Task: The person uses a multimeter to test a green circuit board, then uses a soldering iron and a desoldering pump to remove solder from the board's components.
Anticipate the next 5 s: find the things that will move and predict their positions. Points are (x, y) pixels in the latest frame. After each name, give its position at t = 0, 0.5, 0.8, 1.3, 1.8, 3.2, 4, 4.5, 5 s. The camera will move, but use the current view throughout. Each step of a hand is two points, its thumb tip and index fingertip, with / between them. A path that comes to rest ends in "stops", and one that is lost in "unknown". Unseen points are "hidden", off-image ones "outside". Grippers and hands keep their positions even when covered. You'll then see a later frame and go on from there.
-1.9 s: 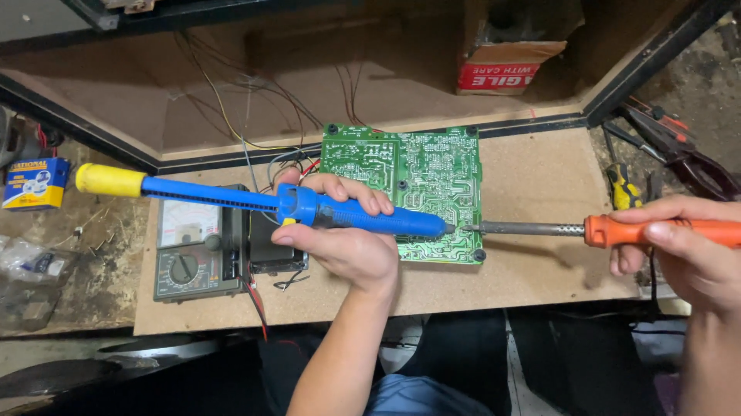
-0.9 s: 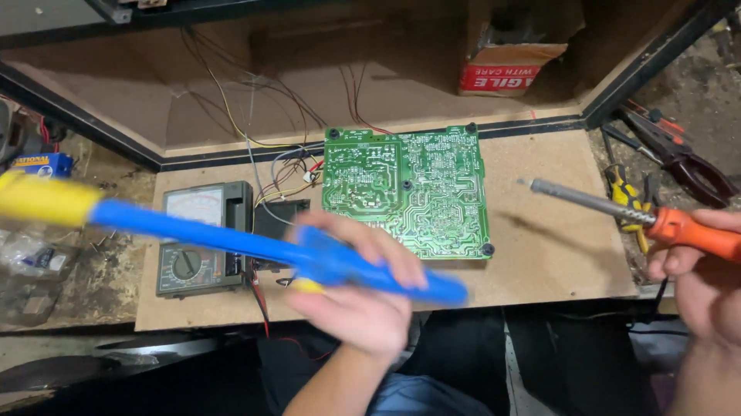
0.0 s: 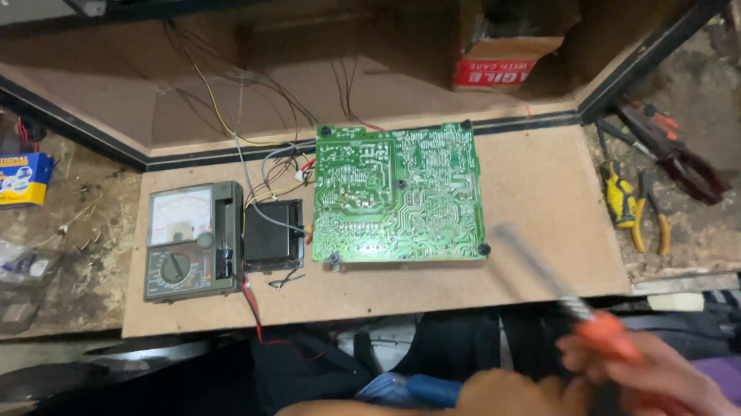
blue desoldering pump with yellow plunger: (446, 393) (385, 238) (296, 213) (314, 197) (315, 194) (325, 213) (559, 294) (628, 173) (596, 187)
orange-handled soldering iron: (600, 333) (641, 279) (609, 268) (607, 258) (606, 261) (617, 262) (655, 334) (700, 211) (719, 339)
left hand: (579, 407)/(579, 386) (381, 312)/(419, 239) (255, 262)/(290, 168) (280, 230)/(311, 154) (285, 226)/(314, 154) (308, 243)/(334, 177) (457, 341)/(395, 259) (427, 261)/(422, 242) (419, 244)/(434, 245)
right hand: (631, 349)/(594, 327) (714, 312)/(678, 266) (680, 287)/(637, 256) (669, 274)/(630, 248) (675, 275)/(632, 250) (692, 276)/(646, 246) (652, 358)/(617, 324) (647, 232)/(676, 219) outside

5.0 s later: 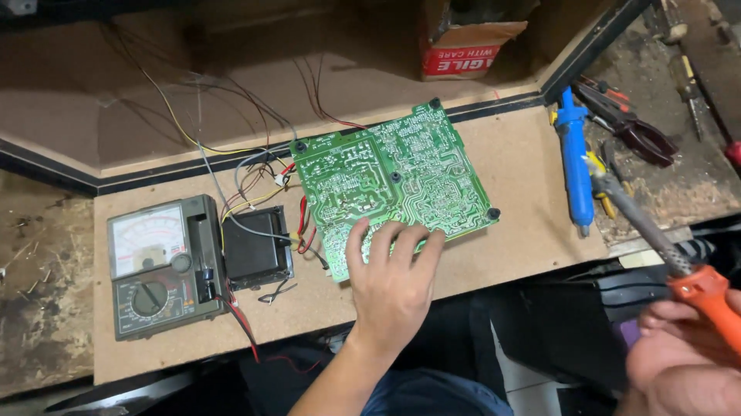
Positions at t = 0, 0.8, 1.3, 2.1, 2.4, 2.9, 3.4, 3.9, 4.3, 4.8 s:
orange-handled soldering iron: (698, 287) (543, 288) (531, 293) (539, 292) (538, 291) (537, 292) (541, 292) (582, 284) (534, 218) (514, 236)
green circuit board: (396, 190) (396, 188) (394, 188) (395, 188) (394, 187) (395, 187) (398, 187) (399, 193) (399, 193) (380, 207)
left hand: (422, 234)/(438, 233) (428, 232)/(437, 234) (429, 229)/(435, 233) (432, 232)/(435, 234) (433, 231)/(435, 233) (433, 227)/(439, 233) (436, 230)/(442, 236) (483, 281)/(479, 274) (484, 288)/(459, 249) (429, 284)/(409, 274)
right hand: outside/(721, 291) (566, 312)/(564, 295) (544, 318)/(548, 301) (553, 318)/(557, 298) (554, 320)/(557, 297) (552, 319)/(552, 296) (548, 317)/(552, 304) (594, 323)/(601, 284) (508, 263)/(520, 233) (477, 292)/(497, 258)

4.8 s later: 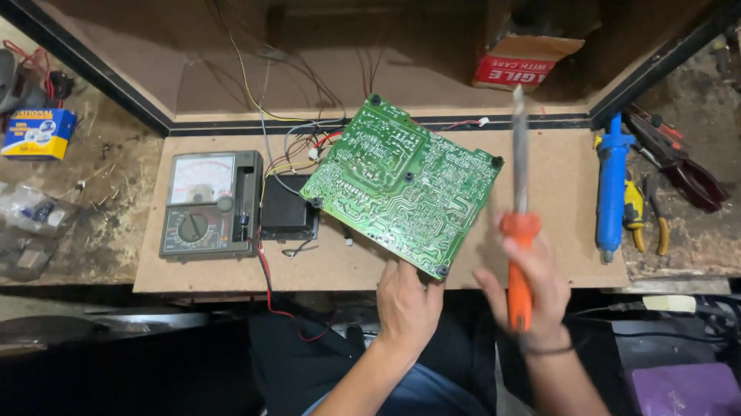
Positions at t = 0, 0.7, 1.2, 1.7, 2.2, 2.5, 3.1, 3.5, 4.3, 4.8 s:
orange-handled soldering iron: (521, 229) (495, 175) (494, 169) (518, 202) (564, 306) (543, 307) (535, 330) (528, 279) (525, 277) (524, 267)
green circuit board: (403, 187) (399, 184) (396, 178) (395, 178) (397, 178) (393, 179) (393, 181) (400, 150) stops
left hand: (435, 270)/(417, 256) (439, 266)/(422, 271) (427, 260)/(416, 257) (433, 254)/(414, 259) (427, 253)/(412, 256) (425, 254)/(411, 252) (421, 258)/(408, 257) (437, 222)/(418, 232) (431, 217)/(413, 234) (432, 218)/(411, 233)
right hand: (477, 276)/(500, 245) (461, 227)/(484, 191) (451, 219)/(478, 179) (506, 260)/(513, 215) (611, 330)/(587, 298) (585, 335)/(564, 303) (562, 357)/(544, 322) (543, 318)/(539, 288) (543, 311)/(533, 282) (544, 304)/(534, 273)

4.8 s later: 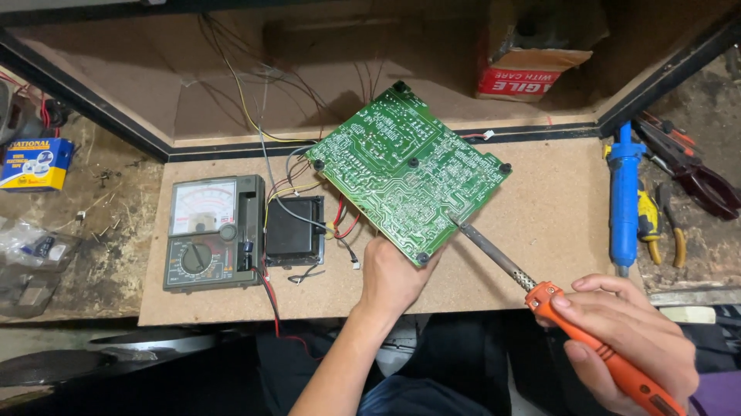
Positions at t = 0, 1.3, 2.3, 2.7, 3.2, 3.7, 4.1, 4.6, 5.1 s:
orange-handled soldering iron: (545, 300) (496, 187) (570, 303) (552, 301) (566, 300) (560, 291) (563, 296) (582, 298) (511, 236)
left hand: (444, 242)/(423, 258) (441, 245)/(427, 237) (439, 240)/(423, 253) stops
right hand: (569, 342)/(557, 306) (472, 232)/(482, 206) (601, 339)/(582, 302) (577, 330)/(558, 303) (594, 327)/(577, 300) (588, 329)/(567, 296) (592, 330)/(566, 302) (621, 328)/(587, 296) (508, 292)/(512, 252)

